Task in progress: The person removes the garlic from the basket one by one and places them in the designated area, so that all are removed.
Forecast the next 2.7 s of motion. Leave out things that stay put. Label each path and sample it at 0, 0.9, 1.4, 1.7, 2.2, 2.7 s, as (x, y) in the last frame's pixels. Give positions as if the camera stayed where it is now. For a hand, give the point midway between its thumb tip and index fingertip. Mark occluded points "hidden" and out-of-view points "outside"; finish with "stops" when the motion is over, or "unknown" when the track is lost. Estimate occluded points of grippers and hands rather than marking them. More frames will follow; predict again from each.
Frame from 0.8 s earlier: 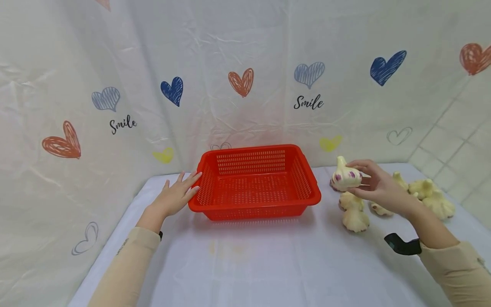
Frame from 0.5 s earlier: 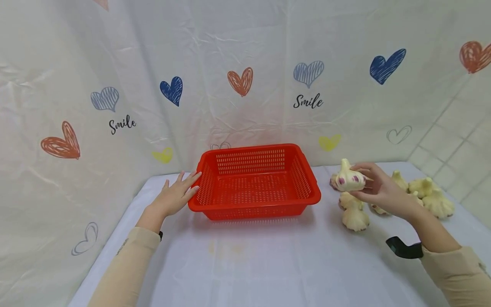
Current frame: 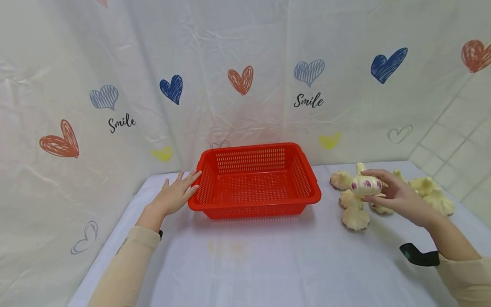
white garlic bulb with purple markings: (365, 183) (385, 199) (395, 218) (393, 224) (388, 222) (389, 220)
right hand: (372, 187) (399, 192) (398, 213) (392, 221) (392, 222) (397, 220)

